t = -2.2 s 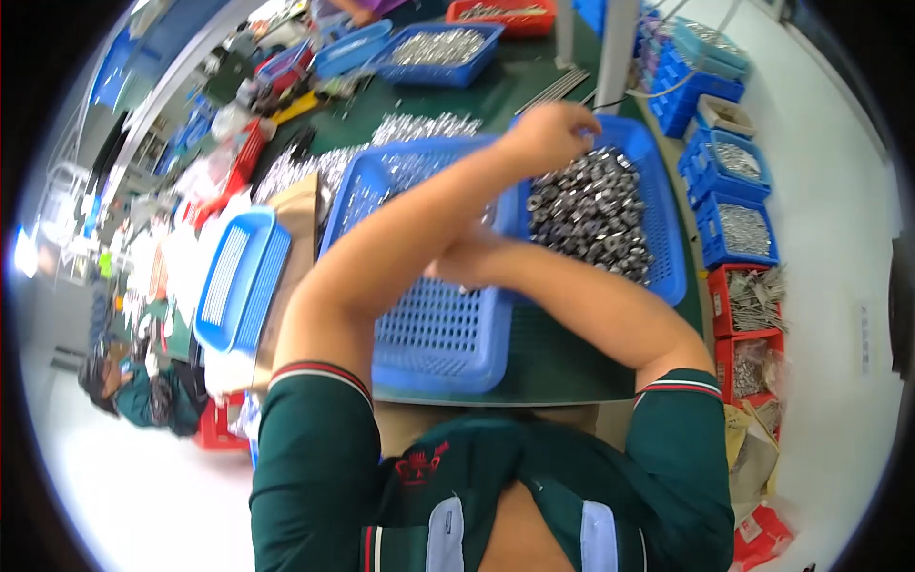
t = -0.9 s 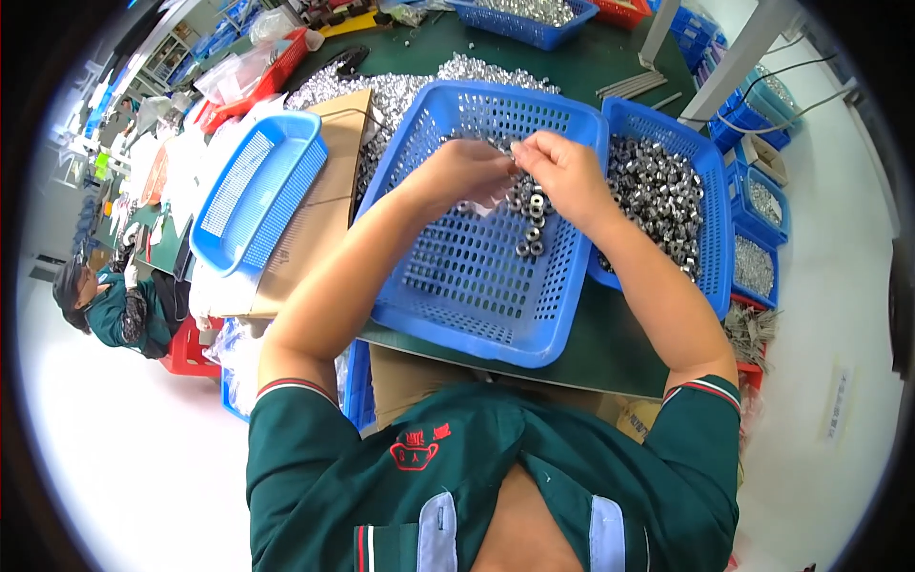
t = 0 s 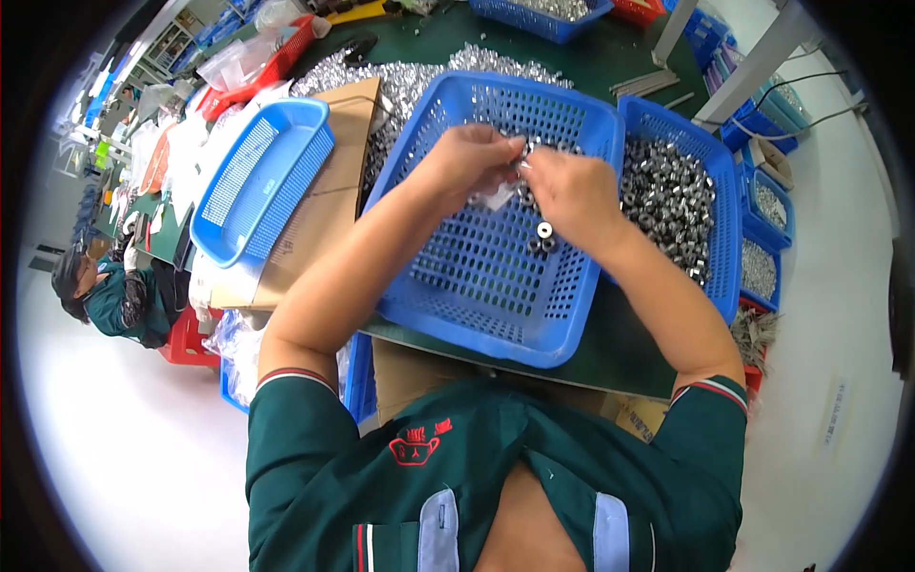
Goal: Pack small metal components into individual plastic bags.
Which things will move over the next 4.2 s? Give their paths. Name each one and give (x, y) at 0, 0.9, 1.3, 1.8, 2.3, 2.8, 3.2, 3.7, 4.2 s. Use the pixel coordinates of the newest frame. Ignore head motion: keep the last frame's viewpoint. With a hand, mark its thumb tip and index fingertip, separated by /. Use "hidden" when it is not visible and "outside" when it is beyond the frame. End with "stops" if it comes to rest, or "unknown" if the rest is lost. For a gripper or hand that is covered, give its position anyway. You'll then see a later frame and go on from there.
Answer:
small metal threaded gauge pin: (522, 164) (535, 140) (527, 154) (525, 162) (532, 156) (539, 134) (536, 138) (529, 151) (525, 167)
left hand: (522, 140)/(511, 157) (533, 245)/(527, 227) (503, 140)/(516, 141) (513, 149)/(514, 156) (520, 146)/(522, 152) (531, 235)/(547, 224) (541, 200)/(539, 198) (512, 142)/(516, 143) (513, 150)/(511, 160)
right hand: (528, 170)/(542, 176) (536, 144)/(539, 162) (533, 156)/(538, 171) (528, 169)/(545, 177) (533, 155)/(540, 183) (542, 135)/(547, 166) (538, 141)/(541, 167) (534, 153)/(537, 171) (528, 175)/(546, 178)

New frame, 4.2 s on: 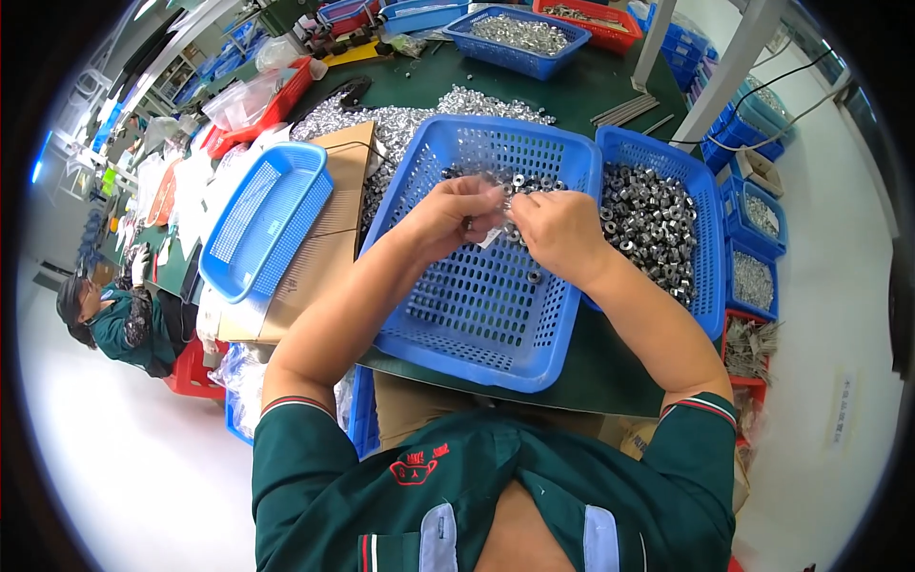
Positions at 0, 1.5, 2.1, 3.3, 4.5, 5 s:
small metal threaded gauge pin: (508, 206) hidden (517, 177) (507, 194) stops
left hand: (496, 190)/(494, 200) (638, 133)/(644, 124) (531, 284)/(539, 269) (505, 175)/(503, 191) (502, 232)/(493, 227) (503, 190)/(507, 191)
right hand: (511, 213)/(528, 215) (500, 206)/(501, 199) (516, 180)/(527, 193) (513, 205)/(530, 207) (514, 195)/(522, 214) (517, 191)/(520, 211)

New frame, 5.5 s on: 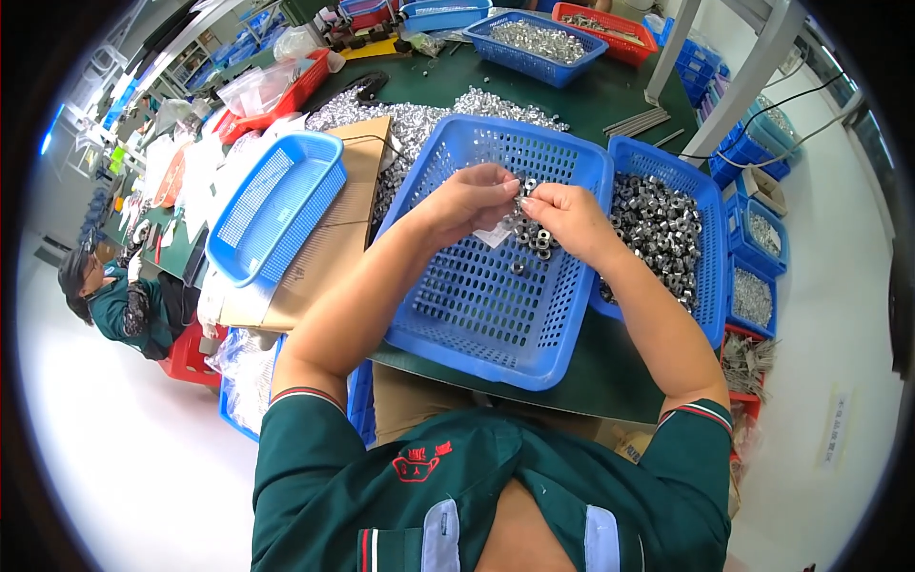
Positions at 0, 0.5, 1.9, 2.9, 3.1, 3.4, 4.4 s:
left hand: (513, 182)/(513, 187) (522, 181)/(520, 191) (514, 182)/(517, 190) (506, 199)/(505, 195) (506, 228)/(508, 209) (505, 238)/(503, 218) (513, 182)/(513, 189)

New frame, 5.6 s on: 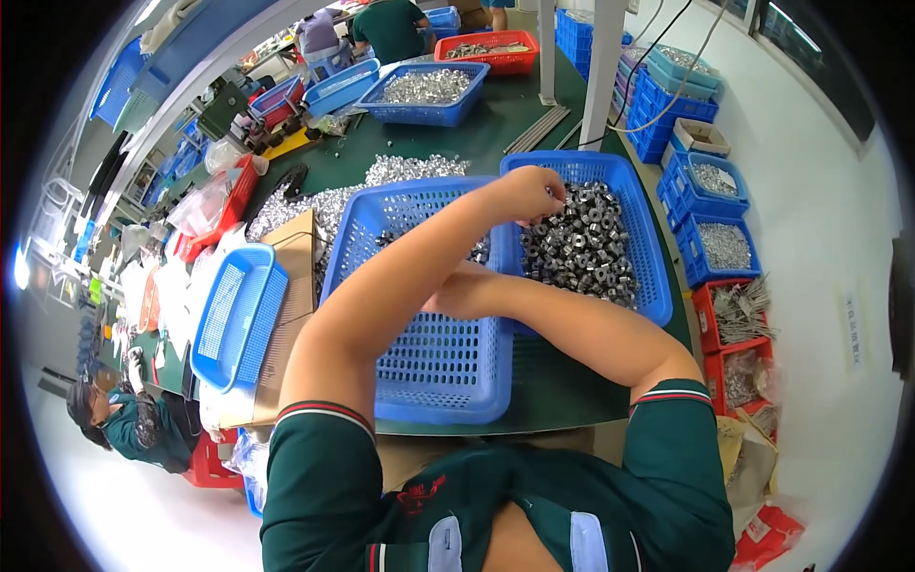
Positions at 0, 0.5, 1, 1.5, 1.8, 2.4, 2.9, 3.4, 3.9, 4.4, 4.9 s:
small metal threaded gauge pin: hidden hidden (439, 213) (434, 225) (435, 226) (428, 255) (426, 255) (431, 238) (431, 236) (429, 254) (425, 251)
left hand: (562, 206)/(561, 204) (452, 165)/(456, 156) (454, 283)/(453, 269) (457, 317)/(459, 304) (438, 280)/(436, 276) (416, 243)/(421, 249) (417, 237)/(423, 248) (456, 302)/(453, 293) (435, 259)/(448, 256) (410, 243)/(420, 245) (410, 240)/(424, 245)
right hand: (412, 303)/(414, 297) (427, 262)/(436, 260) (440, 214)/(445, 234) (434, 226)/(441, 243) (434, 228)/(442, 243) (432, 260)/(446, 263) (430, 258)/(449, 260) (432, 237)/(443, 259) (434, 231)/(440, 252) (431, 256)/(440, 267) (431, 256)/(446, 261)

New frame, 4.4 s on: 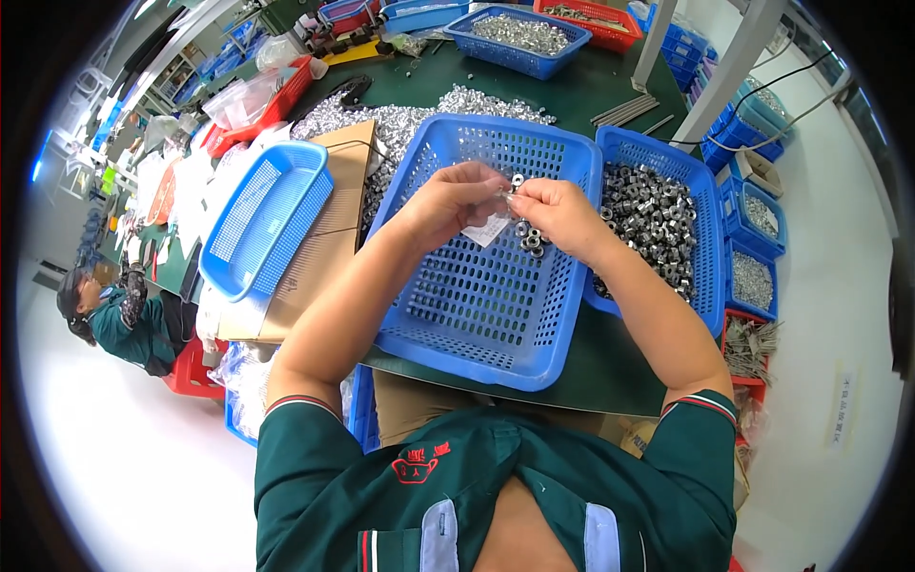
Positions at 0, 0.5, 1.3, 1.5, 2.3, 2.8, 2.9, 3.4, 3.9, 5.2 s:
small metal threaded gauge pin: (509, 197) (509, 193) (523, 177) (519, 179) (512, 198) (505, 190) (506, 189) hidden hidden (516, 186)
left hand: (494, 180)/(502, 185) (497, 177)/(508, 186) (519, 238)/(523, 224) (513, 228)/(511, 218) (503, 183)/(506, 194) (498, 181)/(503, 186) (498, 179)/(502, 179) (666, 239)/(669, 231) (621, 134)/(627, 120) (504, 170)/(506, 184)
right hand: (512, 200)/(515, 214) (515, 200)/(527, 210) (527, 176)/(530, 201) (522, 178)/(526, 203) (517, 204)/(528, 213) (512, 194)/(513, 208) (508, 189)/(510, 214) (479, 235)/(463, 219) (514, 178)/(510, 173) (519, 189)/(522, 199)

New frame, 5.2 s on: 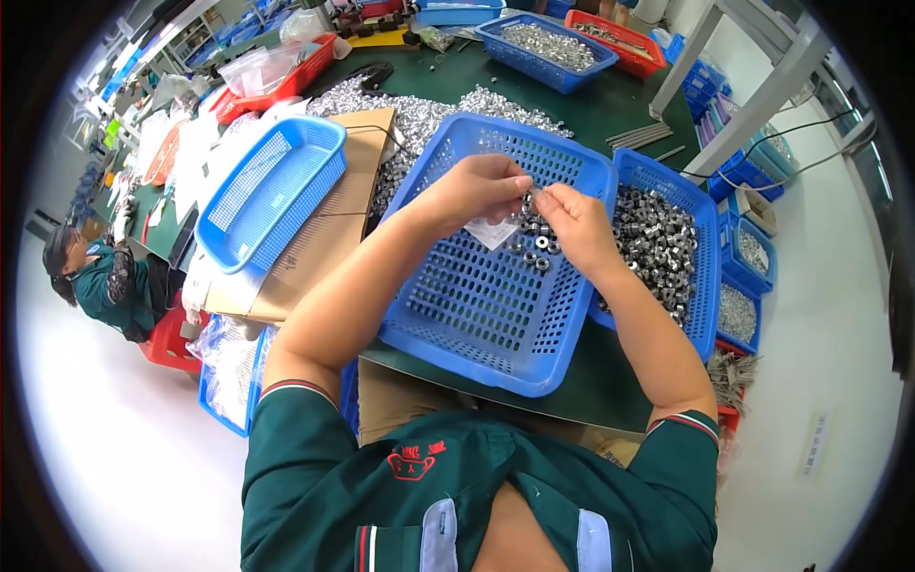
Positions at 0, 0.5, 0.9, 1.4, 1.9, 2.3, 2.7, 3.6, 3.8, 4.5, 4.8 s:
silver metal nut: hidden hidden hidden hidden hidden hidden hidden hidden (539, 238) (531, 195) (530, 197)
left hand: (527, 176)/(526, 190) (527, 182)/(517, 198) (535, 186)/(530, 196) (514, 230)/(517, 225) (523, 206)/(524, 203) (525, 181)/(528, 187) (526, 189)/(521, 200) (527, 269)/(529, 250) (532, 236)/(527, 231) (528, 183)/(526, 191) (529, 183)/(526, 192)
right hand: (537, 197)/(537, 206) (533, 209)/(546, 215) (545, 199)/(543, 216) (548, 188)/(549, 213) (540, 197)/(533, 217) (539, 201)/(541, 206) (535, 210)/(552, 217) stops

